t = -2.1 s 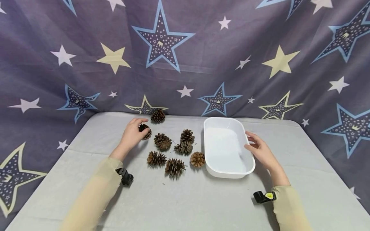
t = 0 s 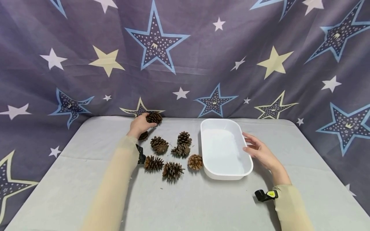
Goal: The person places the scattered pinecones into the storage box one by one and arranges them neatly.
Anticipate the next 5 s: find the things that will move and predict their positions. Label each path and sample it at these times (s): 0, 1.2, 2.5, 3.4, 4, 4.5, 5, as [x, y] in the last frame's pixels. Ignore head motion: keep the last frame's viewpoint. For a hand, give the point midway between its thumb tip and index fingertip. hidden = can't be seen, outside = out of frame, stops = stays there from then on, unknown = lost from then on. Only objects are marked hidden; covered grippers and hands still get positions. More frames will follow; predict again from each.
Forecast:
brown pinecone: [154, 118] [156, 116] [189, 121] [206, 121] [216, 125] [221, 127] [223, 131]
left hand: [149, 118] [151, 115] [185, 120] [202, 120] [212, 124] [217, 125] [219, 128]

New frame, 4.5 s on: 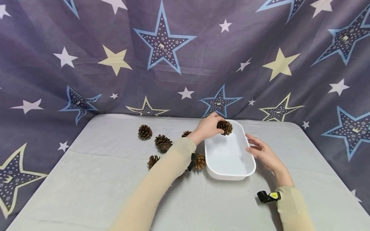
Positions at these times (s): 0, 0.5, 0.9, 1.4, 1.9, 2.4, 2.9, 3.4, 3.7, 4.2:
brown pinecone: [225, 128] [227, 131] [227, 132] stops
left hand: [221, 125] [223, 129] [223, 129] [224, 130] [226, 131] [227, 131] [227, 131] [227, 130] [224, 128] [219, 129]

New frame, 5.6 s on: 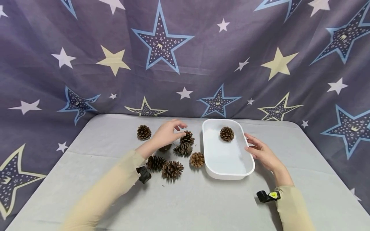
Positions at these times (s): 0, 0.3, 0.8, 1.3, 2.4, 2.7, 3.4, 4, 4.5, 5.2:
small brown pinecone: [144, 132] [144, 132] [144, 132] [144, 132] [144, 132] [144, 132] [144, 132] [144, 132] [145, 131] [149, 125]
left hand: [183, 130] [174, 129] [161, 129] [152, 129] [138, 126] [139, 127] [142, 128] [142, 128] [143, 127] [147, 121]

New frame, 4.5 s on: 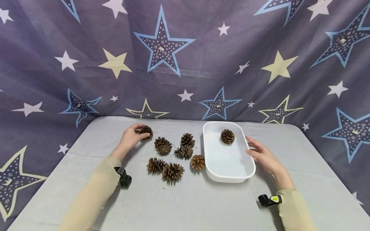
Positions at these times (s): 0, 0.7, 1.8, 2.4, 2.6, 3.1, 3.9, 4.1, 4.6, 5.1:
small brown pinecone: [146, 133] [150, 127] [172, 122] [187, 126] [192, 126] [203, 128] [213, 131] stops
left hand: [144, 129] [148, 123] [171, 119] [186, 123] [191, 123] [202, 124] [212, 128] [213, 129] [213, 130] [214, 133]

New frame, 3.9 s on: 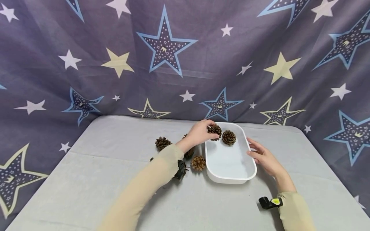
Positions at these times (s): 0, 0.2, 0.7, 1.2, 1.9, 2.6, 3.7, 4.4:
left hand: [214, 129] [215, 130] [214, 131] [215, 133] [215, 134] [214, 134] [207, 131] [188, 128]

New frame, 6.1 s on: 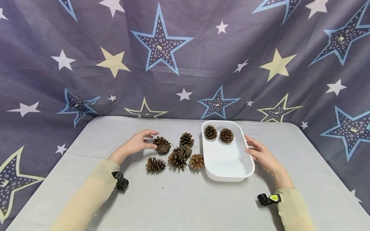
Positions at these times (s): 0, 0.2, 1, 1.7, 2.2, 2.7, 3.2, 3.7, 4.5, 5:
large dark brown pinecone: [162, 145] [162, 145] [163, 145] [165, 145] [165, 145] [165, 145] [165, 140] [174, 136] [195, 133] [209, 134]
left hand: [155, 139] [155, 139] [157, 140] [160, 140] [161, 140] [162, 141] [163, 136] [173, 132] [194, 129] [207, 130]

